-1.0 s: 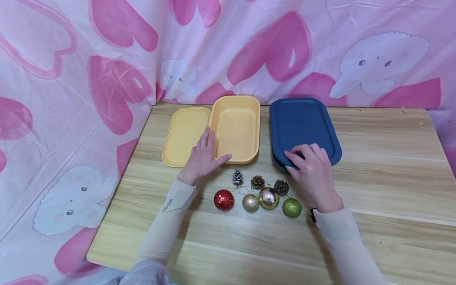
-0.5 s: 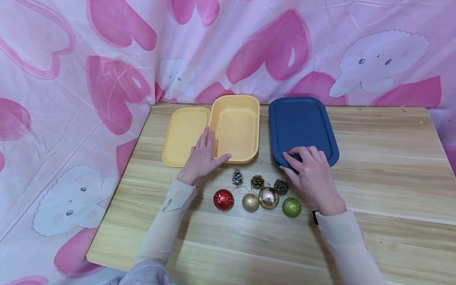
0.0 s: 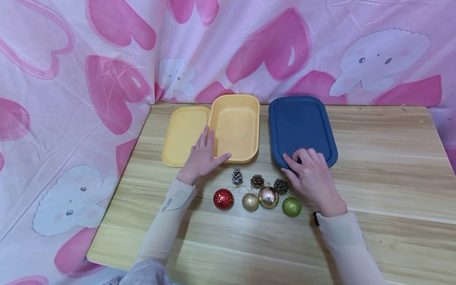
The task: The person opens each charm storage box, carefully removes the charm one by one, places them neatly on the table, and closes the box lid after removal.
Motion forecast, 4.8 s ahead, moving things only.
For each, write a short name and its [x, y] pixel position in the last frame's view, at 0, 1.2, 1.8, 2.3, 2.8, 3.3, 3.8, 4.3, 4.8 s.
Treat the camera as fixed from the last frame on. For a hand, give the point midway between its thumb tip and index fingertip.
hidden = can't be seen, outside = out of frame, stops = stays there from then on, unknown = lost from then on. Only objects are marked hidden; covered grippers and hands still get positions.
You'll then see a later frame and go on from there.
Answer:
right hand: [285, 163] [285, 165] [339, 148] [338, 149] [336, 151] [335, 153] [332, 155] stops

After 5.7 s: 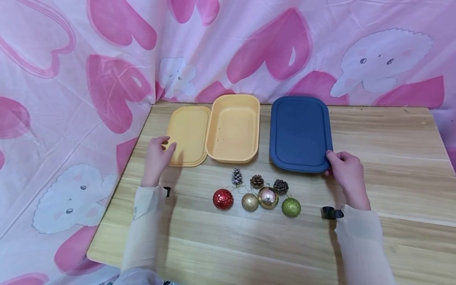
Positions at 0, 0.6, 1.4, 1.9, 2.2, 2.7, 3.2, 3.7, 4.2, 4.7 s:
left hand: [171, 141] [157, 159] [161, 161] [162, 163] [163, 163] [160, 160] [158, 160] [160, 155] [162, 154] [164, 155]

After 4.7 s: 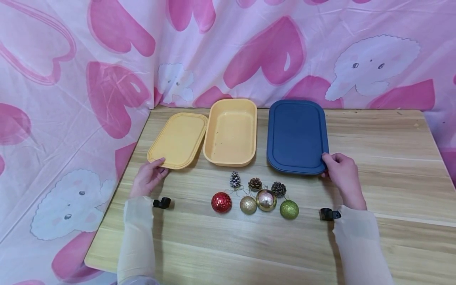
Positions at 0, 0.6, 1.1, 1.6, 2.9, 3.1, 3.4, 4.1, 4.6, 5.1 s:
yellow box lid: [178, 140] [177, 137] [178, 137] [176, 135] [166, 125] [167, 124] [171, 122] [178, 119] [185, 121] [195, 121]
left hand: [163, 159] [162, 154] [165, 154] [164, 151] [155, 148] [155, 149] [158, 149] [167, 150] [173, 152] [182, 153]

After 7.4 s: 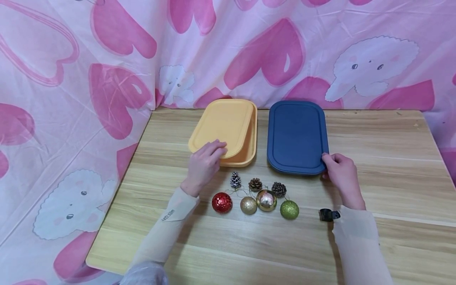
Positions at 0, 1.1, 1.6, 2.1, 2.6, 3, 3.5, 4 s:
yellow box lid: [222, 128] [229, 128] [230, 130] [231, 130] [231, 131] [231, 131] [231, 131] hidden
left hand: [223, 150] [234, 151] [241, 157] [243, 158] stops

